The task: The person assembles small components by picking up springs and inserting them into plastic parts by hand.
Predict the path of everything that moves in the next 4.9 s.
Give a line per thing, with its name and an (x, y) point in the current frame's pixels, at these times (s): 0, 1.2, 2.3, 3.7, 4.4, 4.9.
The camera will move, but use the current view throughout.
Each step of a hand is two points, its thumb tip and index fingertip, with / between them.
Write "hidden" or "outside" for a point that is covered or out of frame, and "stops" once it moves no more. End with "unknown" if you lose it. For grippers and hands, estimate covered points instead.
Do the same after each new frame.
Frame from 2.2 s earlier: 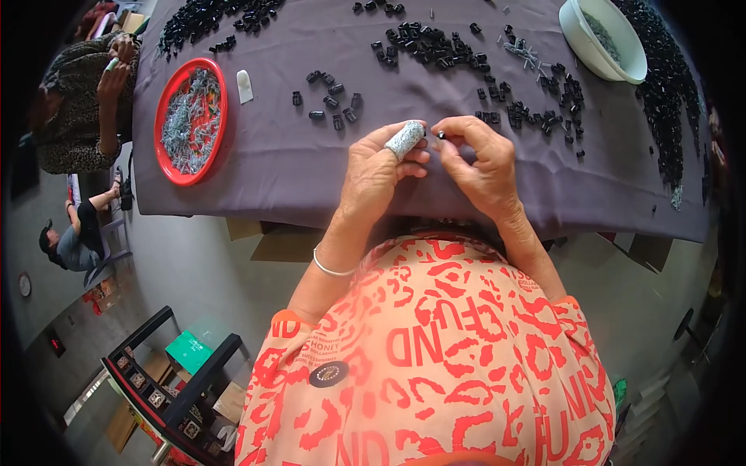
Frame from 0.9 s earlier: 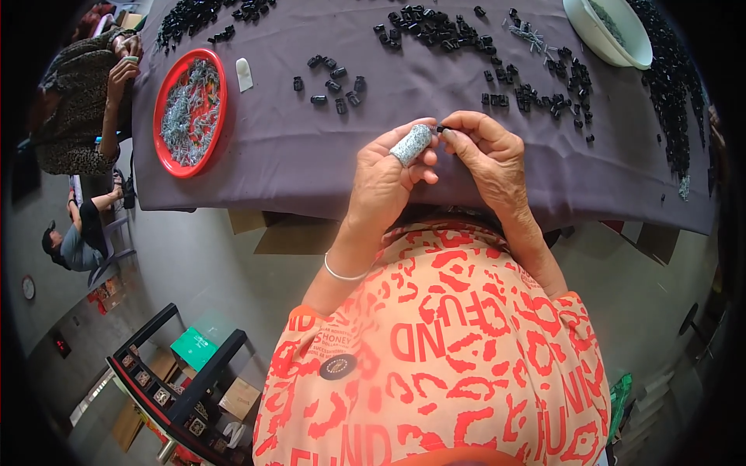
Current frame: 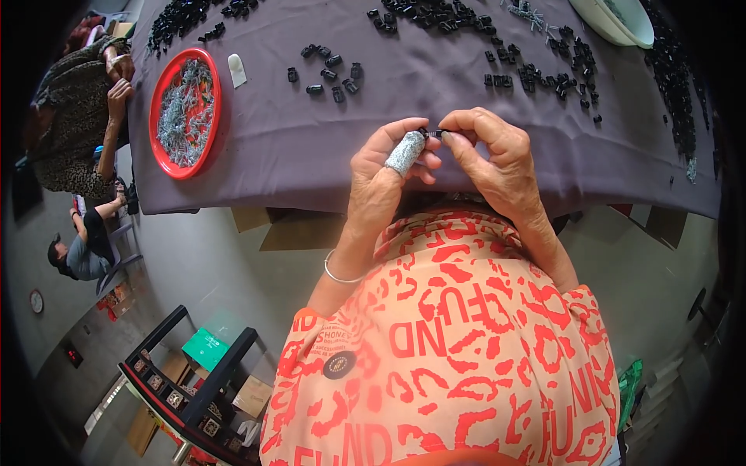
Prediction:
left hand: (410, 142)/(420, 121) (419, 150)/(415, 124) (426, 148)/(423, 134) (425, 148)/(424, 136) (427, 138)/(429, 134) (428, 135)/(427, 134)
right hand: (453, 135)/(448, 124) (447, 141)/(441, 131) (449, 136)/(440, 126) (445, 135)/(439, 127) (444, 138)/(435, 123) (442, 141)/(430, 112)

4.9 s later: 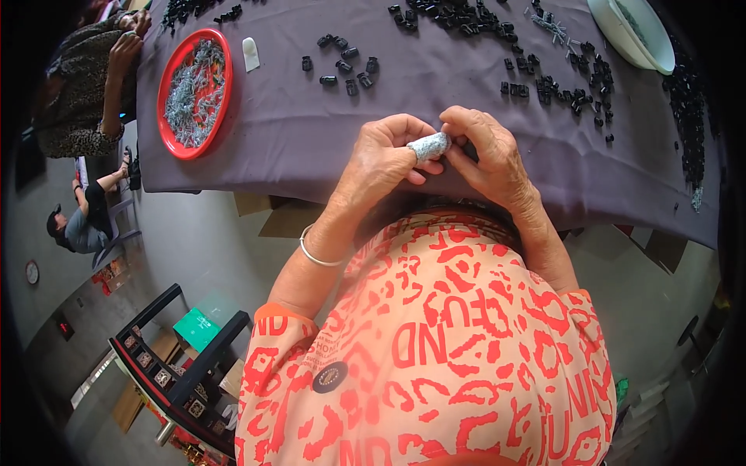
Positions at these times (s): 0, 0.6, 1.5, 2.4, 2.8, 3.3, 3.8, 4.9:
left hand: (439, 137)/(437, 136) (419, 152)/(425, 149) (424, 152)/(418, 122) (378, 108)/(373, 91) (349, 92)/(337, 69) (434, 133)/(441, 117) (427, 133)/(436, 113) (434, 115)/(436, 92)
right hand: (452, 144)/(442, 115) (393, 174)/(385, 123) (370, 161)/(359, 121) (521, 102)/(525, 87) (507, 109)/(506, 89) (464, 102)/(465, 97) (493, 102)/(492, 88) (581, 99)/(582, 94)

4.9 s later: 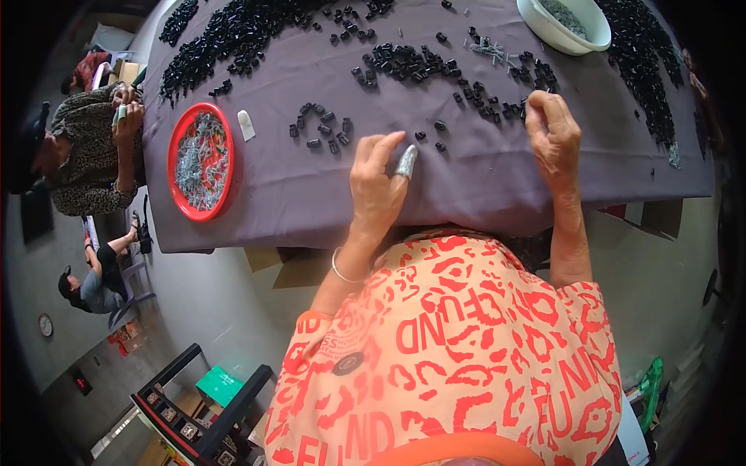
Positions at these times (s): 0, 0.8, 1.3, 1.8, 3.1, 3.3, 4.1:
black plastic housing: (420, 135) (425, 153) (418, 168) (416, 164) (407, 162) stops
black plastic plunger: (439, 126) (439, 126) (439, 126) (439, 126) (439, 126) (443, 124) (453, 144)
left hand: (406, 156)/(403, 136) (416, 162)/(420, 149) (414, 173)/(418, 162) (414, 174)/(418, 163) (409, 170)/(411, 160) (407, 167)/(409, 157) (409, 166)/(409, 153)
right hand: (530, 107)/(529, 101) (442, 154)/(440, 148) (435, 168)/(432, 163) (437, 165)/(435, 160) (445, 151)/(439, 142) (455, 130)/(448, 115) (459, 147)/(454, 135)

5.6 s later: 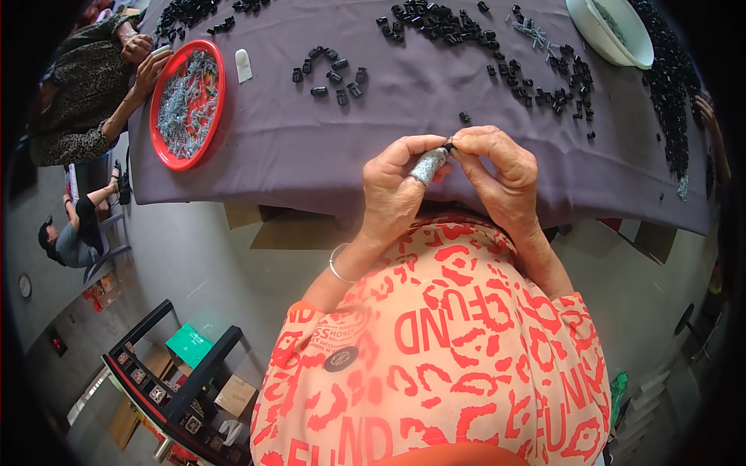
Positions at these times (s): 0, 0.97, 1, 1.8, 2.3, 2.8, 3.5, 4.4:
left hand: (435, 158)/(440, 142) (437, 142)/(436, 140) (436, 144)/(436, 141) (403, 173)/(406, 147) (427, 153)/(436, 141) (324, 87)/(323, 70) (359, 89)/(358, 75) (454, 124)/(455, 110)
right hand: (459, 153)/(459, 142) (452, 152)/(439, 119) (449, 152)/(437, 118) (374, 188)/(365, 129) (406, 174)/(403, 123) (557, 81)/(559, 72) (531, 46)/(535, 50) (503, 124)/(505, 115)

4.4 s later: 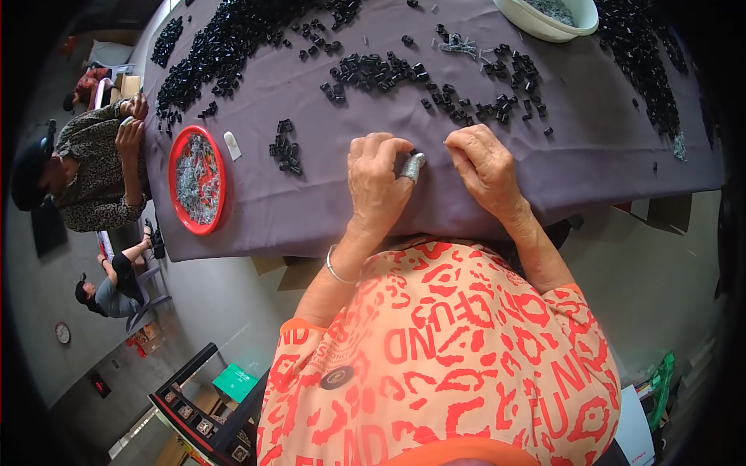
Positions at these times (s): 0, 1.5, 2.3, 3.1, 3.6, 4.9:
black plastic housing: (415, 153) (391, 200) (383, 199) (384, 173) (386, 175) (395, 199)
black plastic plunger: hidden hidden hidden (421, 92) (418, 104) (418, 188)
small metal spring: hidden (399, 191) (387, 191) (400, 171) (403, 172) (410, 191)
left hand: (411, 159)/(407, 148) (394, 198)/(388, 181) (385, 200)/(379, 183) (387, 180)/(380, 165) (392, 183)/(384, 165) (399, 203)/(390, 183)
right hand: (454, 148)/(451, 141) (413, 193)/(407, 188) (407, 195)/(400, 186) (425, 96)/(423, 85) (425, 109)/(414, 94) (427, 194)/(421, 183)

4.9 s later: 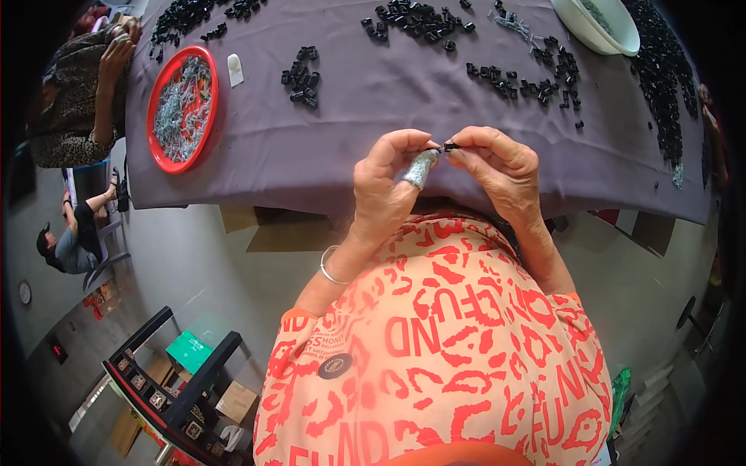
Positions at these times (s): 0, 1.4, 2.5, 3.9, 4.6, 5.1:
black plastic housing: (436, 149) (442, 113) hidden hidden hidden (337, 76)
black plastic plunger: (450, 147) (452, 111) hidden hidden hidden hidden
left hand: (426, 160)/(422, 135) (438, 124)/(440, 102) (437, 112)/(438, 112) (380, 97)/(378, 89) (347, 97)/(341, 78) (435, 119)/(441, 102)
right hand: (457, 156)/(455, 142) (458, 118)/(455, 100) (448, 125)/(432, 84) (476, 32)/(474, 19) (484, 22)/(488, 14) (490, 66)/(494, 59)

